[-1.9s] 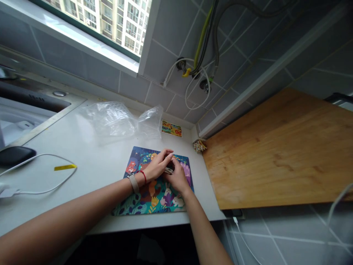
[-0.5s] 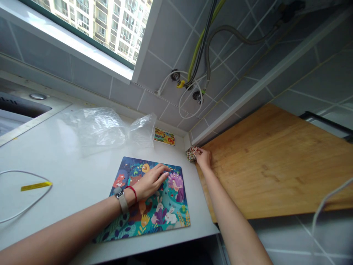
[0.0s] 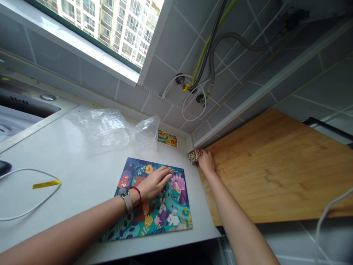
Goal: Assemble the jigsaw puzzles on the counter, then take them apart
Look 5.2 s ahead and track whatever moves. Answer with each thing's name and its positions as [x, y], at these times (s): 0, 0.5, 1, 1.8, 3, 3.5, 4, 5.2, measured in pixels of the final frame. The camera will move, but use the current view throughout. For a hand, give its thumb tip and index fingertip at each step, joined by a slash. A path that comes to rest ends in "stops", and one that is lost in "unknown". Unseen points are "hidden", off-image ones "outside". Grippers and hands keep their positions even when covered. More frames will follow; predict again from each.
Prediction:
left hand: [172, 174]/[172, 179] [172, 174]/[172, 181] [173, 177]/[170, 185] [163, 235]/[172, 215] [170, 235]/[170, 222] [169, 233]/[169, 223] [174, 227]/[177, 221] [174, 228]/[172, 228]
right hand: [202, 154]/[200, 150] [195, 155]/[195, 149] [208, 225]/[203, 228] [193, 231]/[192, 216] [191, 234]/[189, 220] [186, 226]/[189, 218] [198, 223]/[195, 219] [185, 215]/[189, 214]

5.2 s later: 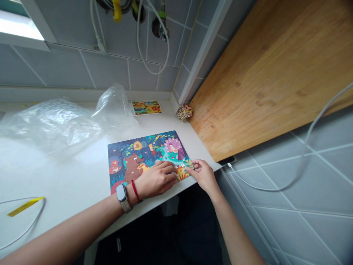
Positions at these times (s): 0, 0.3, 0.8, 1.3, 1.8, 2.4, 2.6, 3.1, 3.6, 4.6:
stack of colorful jigsaw pieces: [189, 165] [189, 165] [189, 167] [184, 158] [183, 158] [182, 159] [181, 158] [182, 158] [182, 158] [183, 147]
left hand: [176, 181]/[177, 180] [176, 181]/[176, 181] [175, 180]/[175, 181] [175, 180]/[173, 182] [174, 178]/[176, 173] [174, 177]/[176, 173] [174, 177]/[175, 173] [175, 178]/[177, 172] [175, 178]/[179, 170] [175, 177]/[175, 172]
right hand: [186, 167]/[191, 164] [186, 170]/[189, 162] [187, 172]/[188, 167] [183, 162]/[186, 158] [184, 160]/[187, 158] [183, 160]/[186, 158] [181, 161]/[185, 153] [181, 162]/[186, 152] [180, 160]/[185, 152] [179, 151]/[183, 143]

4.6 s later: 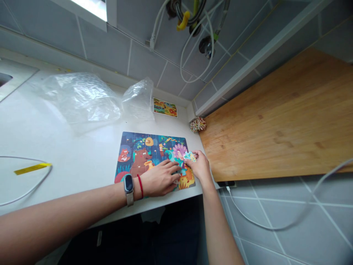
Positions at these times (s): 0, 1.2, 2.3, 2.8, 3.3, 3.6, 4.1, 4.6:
stack of colorful jigsaw pieces: [189, 157] [182, 162] [180, 159] [188, 148] [182, 149] [184, 150] [181, 156] [179, 163]
left hand: [178, 184]/[178, 180] [177, 189]/[173, 188] [176, 188]/[173, 188] [181, 164]/[178, 168] [180, 159]/[175, 156] [177, 153]/[175, 154] [168, 162]/[177, 143] [176, 170]/[184, 155]
right hand: [185, 160]/[190, 153] [177, 158]/[183, 152] [177, 156]/[178, 154] [189, 146]/[193, 141] [182, 152]/[188, 146] [185, 153]/[188, 148] [183, 158]/[184, 154] [176, 168]/[180, 161]

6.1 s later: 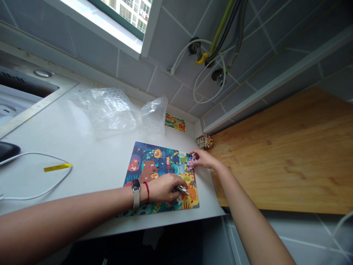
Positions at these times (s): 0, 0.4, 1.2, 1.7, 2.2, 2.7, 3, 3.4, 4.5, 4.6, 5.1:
purple jigsaw pieces: [191, 160] [191, 160] [195, 164] [194, 168] [192, 180] hidden hidden hidden hidden hidden hidden
dark blue jigsaw pieces: hidden hidden hidden hidden hidden [174, 155] [174, 155] [177, 153] [177, 147] [174, 148] [162, 151]
left hand: [178, 192]/[187, 192] [179, 194]/[188, 192] [178, 194]/[187, 192] [179, 192]/[188, 192] [179, 191]/[188, 188] [180, 191]/[189, 177] [178, 195]/[185, 192] stops
right hand: [191, 166]/[189, 157] [191, 167]/[189, 155] [193, 169]/[193, 161] [192, 175]/[192, 165] [189, 185]/[187, 178] [190, 181]/[186, 178] [175, 169]/[173, 147] [176, 172]/[173, 150] [176, 148]/[179, 150] [174, 148]/[176, 150] [161, 160]/[163, 147]

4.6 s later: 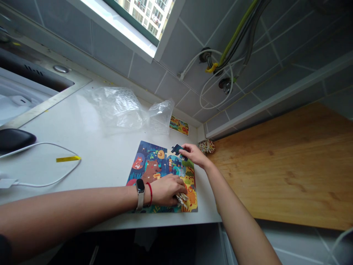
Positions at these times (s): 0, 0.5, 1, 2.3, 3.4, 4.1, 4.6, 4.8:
stack of colorful jigsaw pieces: [181, 198] [182, 198] [183, 199] [182, 198] [183, 205] [184, 202] [183, 178] [184, 182]
dark blue jigsaw pieces: [178, 150] [165, 152] [167, 150] [163, 158] [164, 165] [171, 158] [191, 169] [196, 178]
left hand: [177, 201]/[187, 197] [178, 201]/[187, 196] [179, 201]/[187, 197] [178, 200]/[187, 197] [180, 205]/[189, 203] [180, 206]/[189, 202] [182, 181]/[189, 175] [181, 185]/[191, 180]
right hand: [177, 151]/[179, 153] [163, 161]/[166, 149] [162, 154]/[164, 146] [162, 167]/[166, 164] [163, 176]/[165, 171] [169, 164]/[168, 164] [193, 176]/[192, 176] [194, 181]/[193, 182]

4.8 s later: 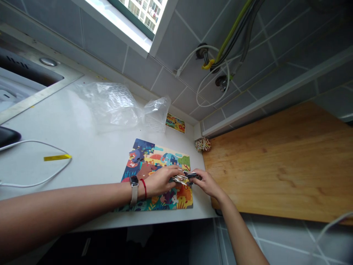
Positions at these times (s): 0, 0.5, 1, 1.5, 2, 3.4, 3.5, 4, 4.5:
dark blue jigsaw pieces: [191, 175] [191, 178] [187, 183] [192, 190] hidden hidden hidden hidden hidden
left hand: [177, 183]/[186, 178] [178, 180]/[184, 162] [176, 183]/[187, 166] [172, 185]/[186, 168] [177, 199]/[188, 165] [177, 166]/[183, 161] [177, 165]/[183, 160] [180, 167]/[184, 164] [180, 164]/[182, 158]
right hand: [189, 178]/[189, 179] [187, 181]/[187, 183] [181, 182]/[183, 174] [190, 191]/[192, 185] [172, 184]/[180, 168] [166, 184]/[172, 171] [167, 184]/[173, 171] [168, 181]/[172, 171] [167, 179]/[176, 168]

